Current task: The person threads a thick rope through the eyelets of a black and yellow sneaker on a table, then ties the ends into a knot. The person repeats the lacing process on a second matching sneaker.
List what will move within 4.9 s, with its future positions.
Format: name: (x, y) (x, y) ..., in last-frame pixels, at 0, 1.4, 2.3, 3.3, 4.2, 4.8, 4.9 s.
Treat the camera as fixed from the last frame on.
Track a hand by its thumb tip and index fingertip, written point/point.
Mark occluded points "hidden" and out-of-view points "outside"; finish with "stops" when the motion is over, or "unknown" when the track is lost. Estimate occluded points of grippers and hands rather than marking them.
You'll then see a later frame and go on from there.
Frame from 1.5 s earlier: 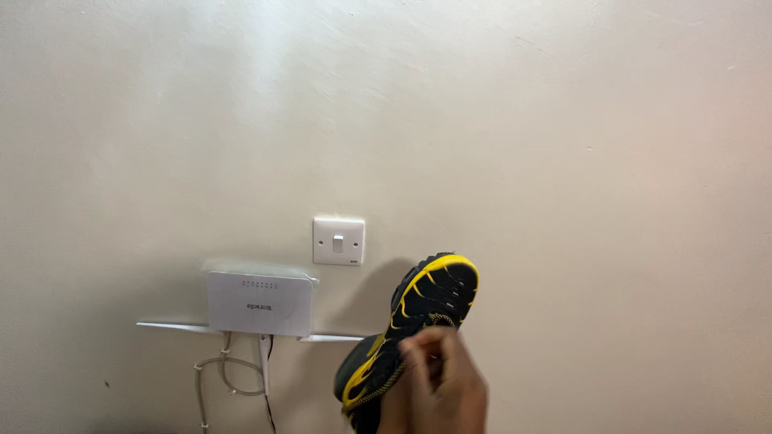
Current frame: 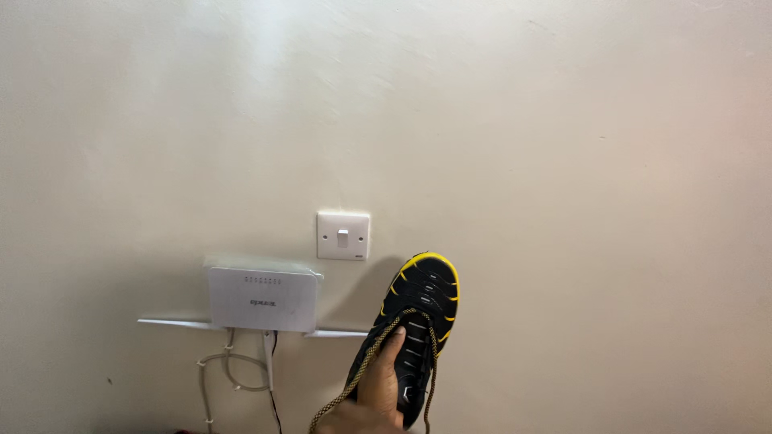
black and yellow sneaker: (404, 344) outside outside outside outside stops
black and yellow rope lace: (404, 316) outside outside outside outside outside outside
left hand: (397, 330)/(398, 329) outside outside outside outside outside outside
right hand: (415, 357)/(417, 350) outside (408, 422)/(402, 417) (390, 426)/(392, 409) (387, 428)/(384, 423) (391, 429)/outside outside

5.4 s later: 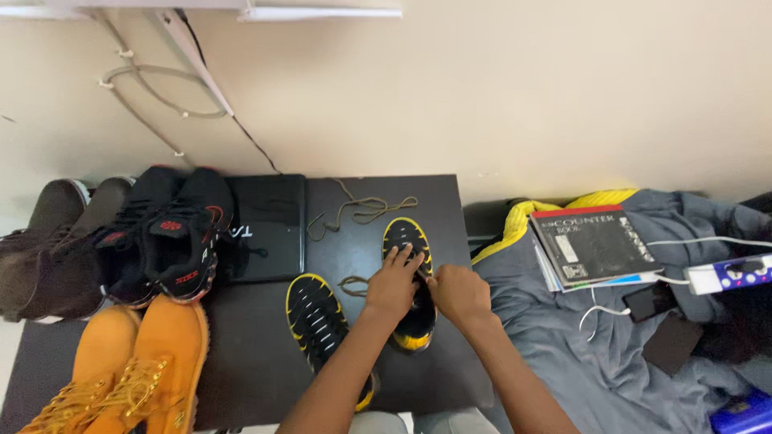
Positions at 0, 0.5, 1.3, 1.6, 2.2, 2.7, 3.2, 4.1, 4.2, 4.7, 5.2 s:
black and yellow sneaker: (410, 285) (408, 282) (413, 292) (407, 301) (407, 301) (407, 301) (410, 293) stops
black and yellow rope lace: (422, 276) (423, 272) (413, 263) (427, 255) (418, 231) (395, 245) (402, 255) (396, 268) stops
left hand: (413, 291)/(422, 253) (406, 274)/(404, 241) (401, 273)/(386, 266) (386, 262)/(377, 275) (418, 281)/(435, 269) (380, 223)/(397, 232) (405, 268)/(387, 269) (402, 281)/(391, 275) stops
right hand: (429, 279)/(439, 284) (437, 284)/(442, 300) (449, 263)/(448, 272) (466, 235)/(456, 245) (426, 203)/(430, 173) (407, 224)/(405, 222) (408, 250)/(407, 250) (409, 263)/(408, 265) (411, 265)/(411, 266) (403, 271)/(411, 267) (397, 270)/(406, 273)

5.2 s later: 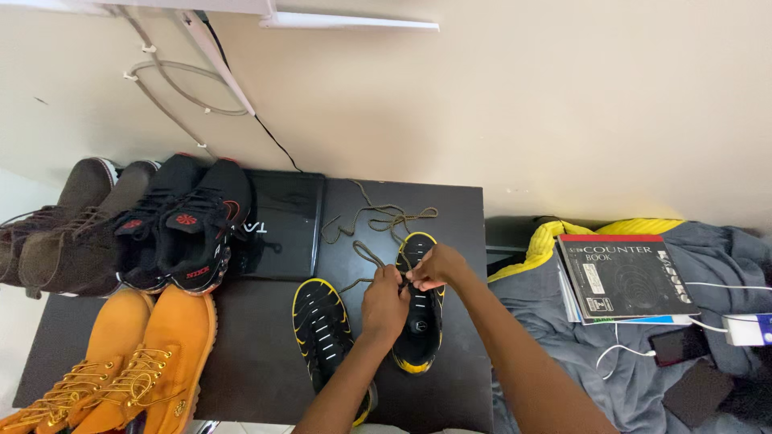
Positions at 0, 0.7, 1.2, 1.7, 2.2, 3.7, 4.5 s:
left hand: (405, 290)/(397, 279) (402, 283)/(400, 274) (405, 286)/(401, 257) (393, 269)/(401, 256) (400, 251)/(385, 253) (390, 254)/(380, 254) (413, 237)/(419, 236)
right hand: (407, 275)/(415, 279) (409, 280)/(414, 284) (410, 321)/(414, 333) (437, 275)/(441, 283) (426, 269)/(426, 275) (424, 225)/(420, 231) (451, 244)/(447, 253)

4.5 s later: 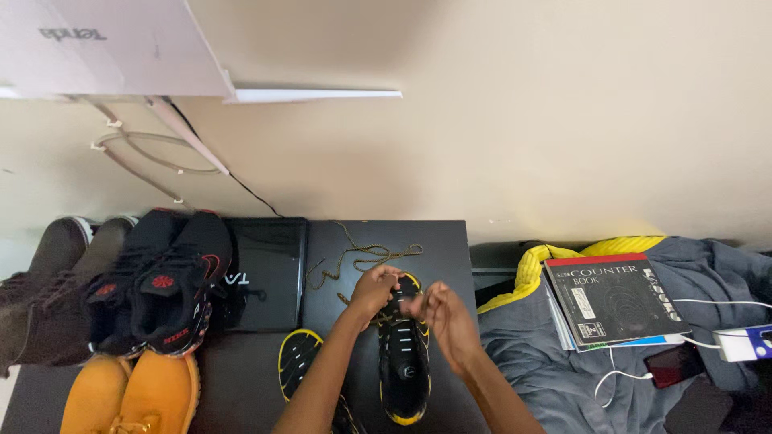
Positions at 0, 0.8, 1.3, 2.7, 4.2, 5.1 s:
black and yellow rope lace: (391, 316) (384, 359) (396, 340) (390, 350) (403, 335) (406, 333)
left hand: (396, 280)/(402, 278) (387, 314)/(387, 285) (379, 328)/(391, 315) (388, 318)/(389, 331) (406, 308)/(408, 307) (411, 313)/(412, 313)
right hand: (434, 289)/(430, 298) outside (423, 349)/(427, 366) (421, 255)/(415, 278) (423, 326)/(422, 319) (419, 328)/(419, 322)

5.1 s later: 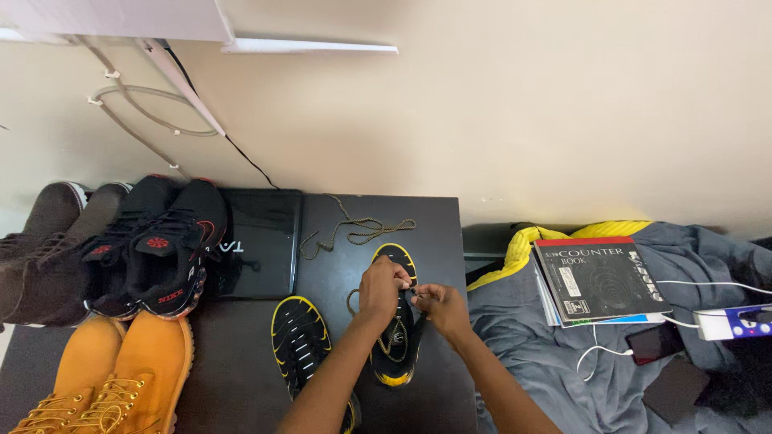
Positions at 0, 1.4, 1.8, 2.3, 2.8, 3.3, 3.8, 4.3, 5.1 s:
black and yellow rope lace: (399, 304) (401, 304) (410, 295) (423, 291) (442, 290) (406, 309) (404, 302) (406, 300) (400, 295)
left hand: (404, 284)/(405, 284) (402, 284)/(407, 287) (407, 289)/(412, 284) (408, 301)/(421, 289) (425, 289)/(429, 292) (443, 272)/(452, 259) (397, 286)/(394, 280) (391, 265)/(391, 280) (388, 328)/(389, 318)
right hand: (412, 299)/(412, 294) (412, 301)/(417, 297) (418, 295)/(421, 291) (434, 300)/(434, 295) (501, 254)/(500, 250) (429, 281)/(427, 285) (438, 283)/(467, 254) (462, 253)/(462, 263) (404, 320)/(406, 311)

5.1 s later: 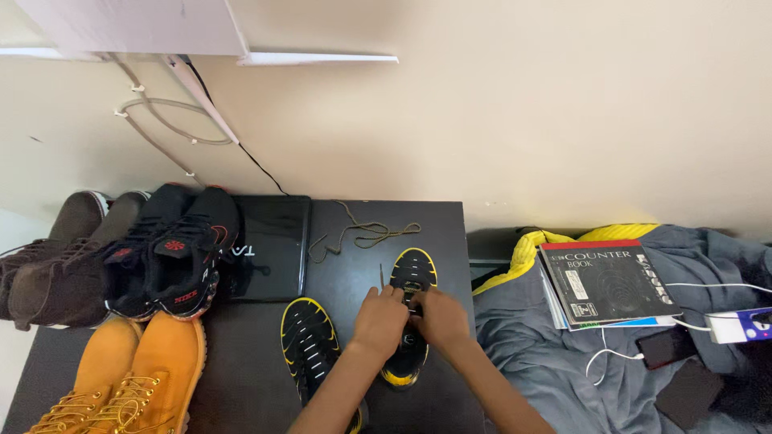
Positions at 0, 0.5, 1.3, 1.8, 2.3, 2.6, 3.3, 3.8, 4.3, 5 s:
left hand: (397, 327)/(398, 317) (347, 232)/(344, 234) (409, 305)/(405, 275) (399, 306)/(405, 273) (398, 302)/(403, 273) (398, 300)/(402, 275) (398, 305)/(402, 274) (391, 297)/(389, 287) (384, 288)/(390, 286) (404, 305)/(393, 300)
right hand: (413, 320)/(416, 311) (437, 270)/(441, 276) (421, 311)/(428, 322) (420, 321)/(427, 334) (419, 328)/(426, 341) (419, 331)/(426, 343) (428, 328)/(447, 319) (430, 313)/(444, 314) (439, 279)/(428, 273) (420, 271)/(422, 266)

